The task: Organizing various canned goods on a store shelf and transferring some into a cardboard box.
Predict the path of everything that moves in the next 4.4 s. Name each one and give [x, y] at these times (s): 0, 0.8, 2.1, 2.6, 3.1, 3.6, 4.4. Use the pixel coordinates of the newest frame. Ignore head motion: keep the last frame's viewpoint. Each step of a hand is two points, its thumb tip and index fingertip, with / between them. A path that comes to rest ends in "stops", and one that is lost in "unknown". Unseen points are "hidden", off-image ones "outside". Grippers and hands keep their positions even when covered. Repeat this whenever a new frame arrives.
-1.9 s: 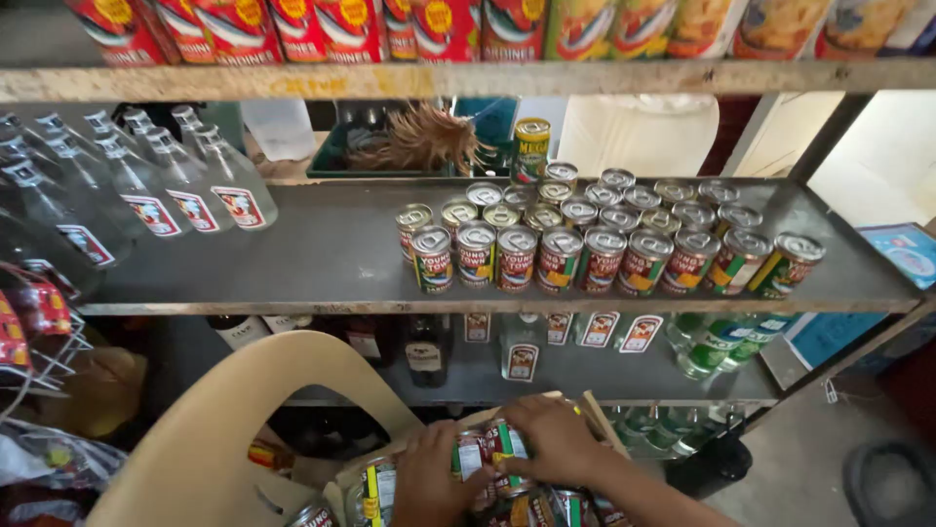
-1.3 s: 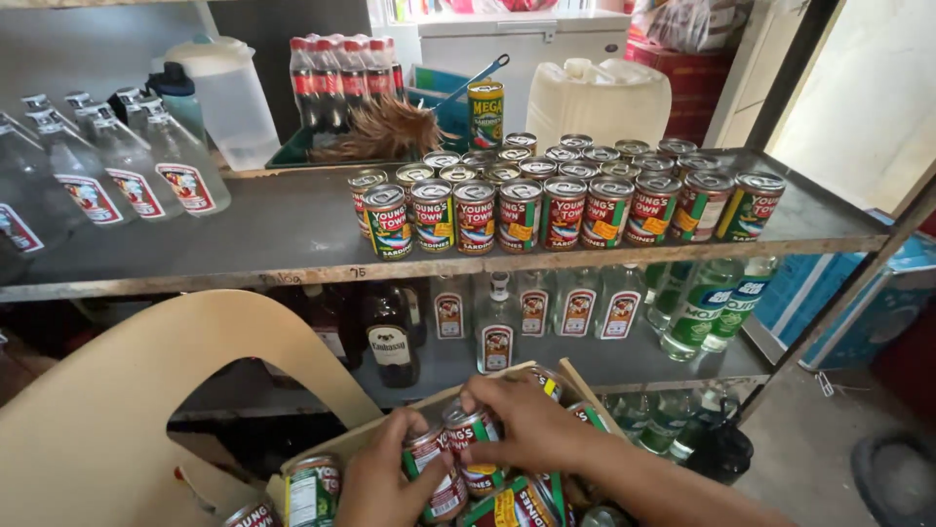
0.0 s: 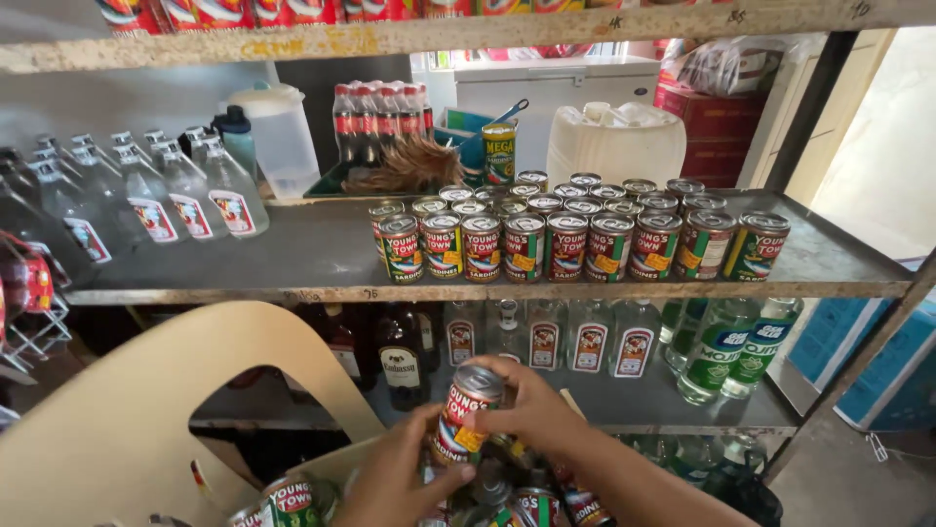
green and yellow Mega sardine can: [499, 154] [499, 154] [499, 154] [505, 126] [510, 114] [461, 231] [445, 226]
red Young's Town sardine can: [468, 414] [433, 243] [466, 232] [466, 232] [466, 232] hidden hidden
left hand: [470, 472]/[445, 405] [456, 271]/[417, 249] [425, 218]/[416, 215] [526, 138]/[505, 92] [523, 119]/[508, 85] [470, 238]/[455, 205] [454, 241]/[443, 210]
right hand: [469, 421]/[461, 370] [448, 265]/[455, 212] [478, 257]/[468, 214] [484, 267]/[481, 234] [492, 246]/[487, 212] [496, 229]/[498, 201] [483, 242]/[485, 206]

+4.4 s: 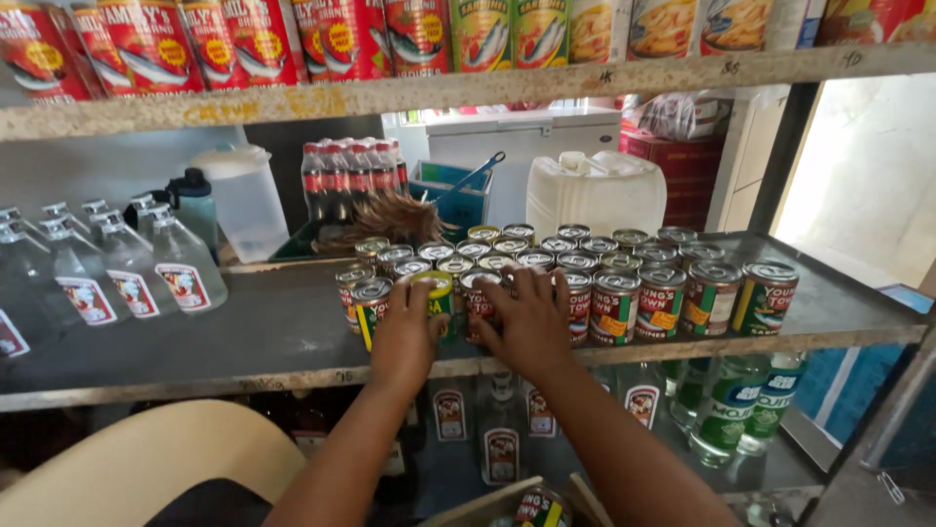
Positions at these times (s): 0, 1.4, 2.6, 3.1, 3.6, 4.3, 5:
green and yellow Mega sardine can: [433, 303] [464, 289] [465, 318] stops
green Young's Town sardine can: hidden outside [475, 523] [469, 443] [446, 292] [425, 300] [428, 309]
left hand: [444, 321]/[431, 287] [477, 323]/[472, 280] outside/[436, 490] [484, 487]/[441, 414] [448, 325]/[414, 275] [441, 317]/[387, 278] [469, 510]/[462, 482]
right hand: [477, 322]/[478, 281] [513, 318]/[509, 280] outside/[479, 464] [464, 488]/[478, 392] [452, 317]/[451, 266] [445, 317]/[446, 265] [469, 405]/[453, 373]

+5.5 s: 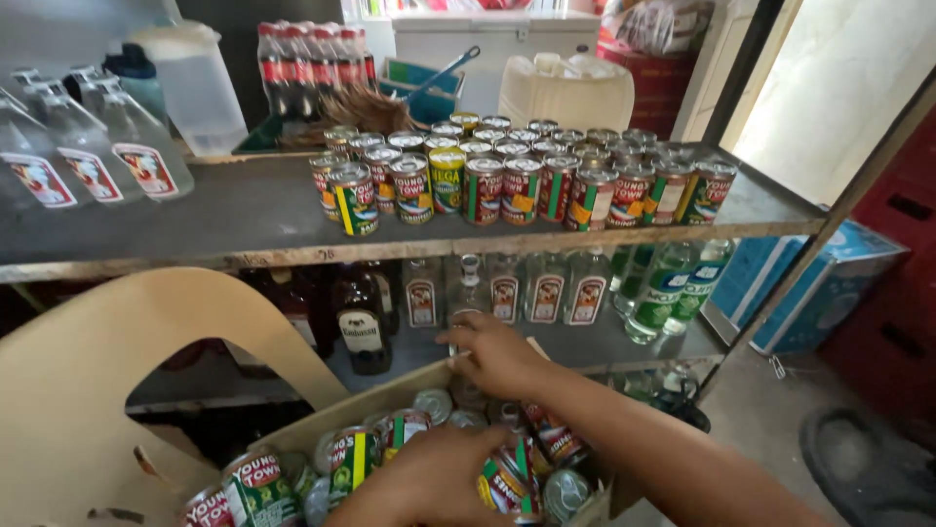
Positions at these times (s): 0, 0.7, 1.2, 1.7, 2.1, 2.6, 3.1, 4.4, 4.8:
red Young's Town sardine can: [506, 476] [428, 363] [453, 297] [450, 157] [459, 166] [467, 156] [466, 187] stops
red Young's Town sardine can: [556, 435] [556, 435] [556, 435] hidden hidden hidden hidden [560, 407] [553, 412]
left hand: [522, 524]/[502, 451] [432, 355]/[410, 336] [461, 335]/[441, 291] [457, 195]/[426, 164] [454, 215]/[422, 181] [462, 212]/[423, 158] [480, 280]/[448, 246] [542, 461]/[535, 367] [536, 449]/[531, 378]
right hand: [454, 367]/[442, 339] [463, 392]/[452, 322] [460, 297]/[449, 273] [450, 188]/[470, 129] [461, 193]/[460, 165] [463, 192]/[463, 148] [465, 211]/[486, 157] [495, 318]/[481, 336] [510, 306]/[489, 325]

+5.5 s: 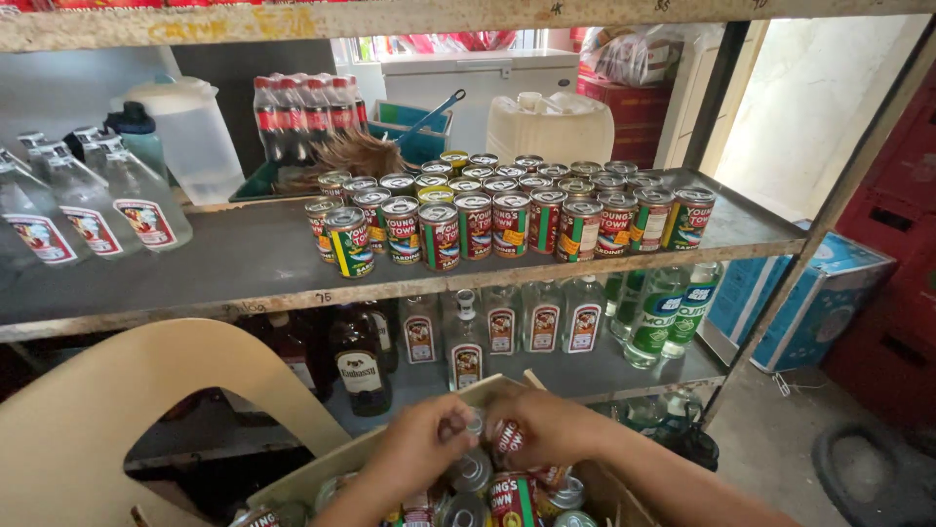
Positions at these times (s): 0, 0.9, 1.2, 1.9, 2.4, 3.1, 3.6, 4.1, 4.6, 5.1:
red Young's Town sardine can: [512, 439] [406, 232] [417, 227] [491, 208] [492, 224] [529, 226] stops
green Young's Town can with yellow stripe: [358, 499] [358, 499] [358, 499] [358, 499] [358, 499] [358, 499] [346, 525] [349, 520] [363, 451] [370, 470]
red Young's Town sardine can: [407, 473] [407, 473] [407, 473] [407, 473] [407, 473] [407, 473] [401, 492] [407, 499] [422, 448] [424, 447]
left hand: [470, 443]/[465, 427] [411, 246]/[389, 202] [419, 239]/[403, 198] [495, 217]/[482, 181] [494, 236]/[484, 196] [429, 473]/[417, 417] [401, 454]/[406, 440] outside/[359, 485] [382, 497]/[380, 415] [382, 512]/[383, 427]
right hand: [513, 465]/[494, 439] [420, 251]/[421, 196] [443, 239]/[434, 199] [516, 233]/[507, 191] [512, 237]/[506, 198] [411, 402]/[393, 386] [407, 495]/[384, 423] outside/[394, 463] [425, 477]/[402, 406] [430, 489]/[403, 433]

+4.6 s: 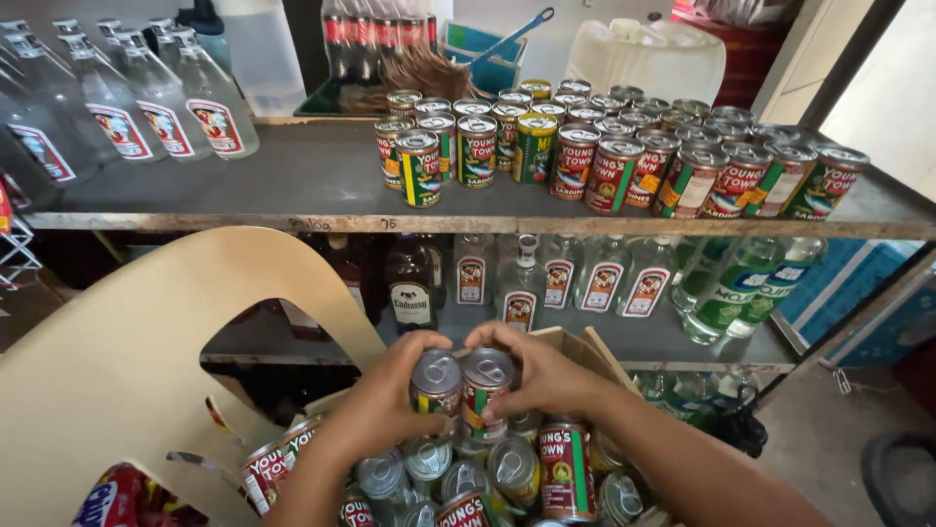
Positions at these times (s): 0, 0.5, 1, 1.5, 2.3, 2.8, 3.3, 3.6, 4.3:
green Young's Town can with yellow stripe: [434, 389] [437, 405] [456, 222] [505, 136] [533, 126] [568, 130] [561, 152] stops
red Young's Town sardine can: [487, 392] [486, 389] [521, 225] [542, 135] [571, 131] [597, 139] [603, 139] [597, 164] [597, 164]
red Young's Town sardine can: [465, 514] [465, 514] [465, 514] [465, 514] [465, 514] [465, 514] [465, 514] [465, 514] outside
left hand: [442, 433]/[444, 353] [440, 447]/[443, 365] [485, 254]/[456, 200] [526, 157]/[482, 106] [540, 154]/[513, 93] [572, 160]/[548, 96] [545, 216]/[542, 171] [505, 358]/[507, 330] outside
right hand: [488, 421]/[466, 347] [491, 433]/[464, 373] [505, 258]/[524, 195] [543, 152]/[551, 102] [558, 158]/[569, 105] [587, 163]/[604, 113] [577, 166]/[587, 135] [544, 242]/[546, 220] [618, 514]/[542, 488]

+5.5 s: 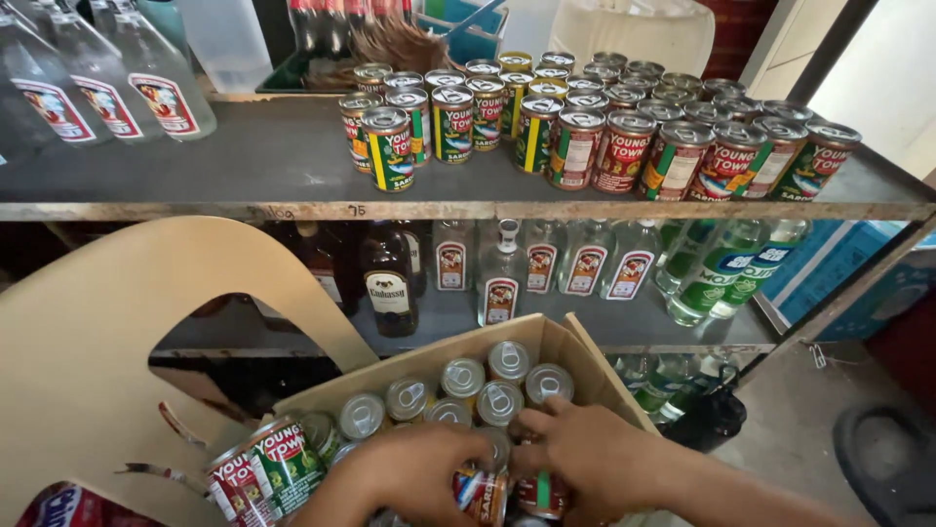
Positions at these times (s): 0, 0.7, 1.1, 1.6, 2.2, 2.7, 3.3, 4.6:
red Young's Town sardine can: [477, 492] [445, 380] [445, 387] [446, 380] [488, 162] [475, 131] [496, 112] [531, 125]
red Young's Town can with green stripe: [540, 490] [508, 384] [503, 396] [505, 391] [561, 146] [527, 121] [533, 123] [562, 133]
left hand: outside/[483, 471] [448, 414]/[447, 329] [449, 422]/[452, 347] [459, 425]/[456, 350] [514, 196]/[480, 129] [488, 161]/[443, 93] [496, 153]/[466, 105] [526, 188]/[508, 153]
right hand: [567, 520]/[517, 474] [541, 428]/[495, 373] [520, 419]/[502, 334] [519, 416]/[503, 344] [538, 181]/[562, 113] [514, 148]/[532, 97] [514, 146]/[524, 146] [543, 155]/[558, 153]

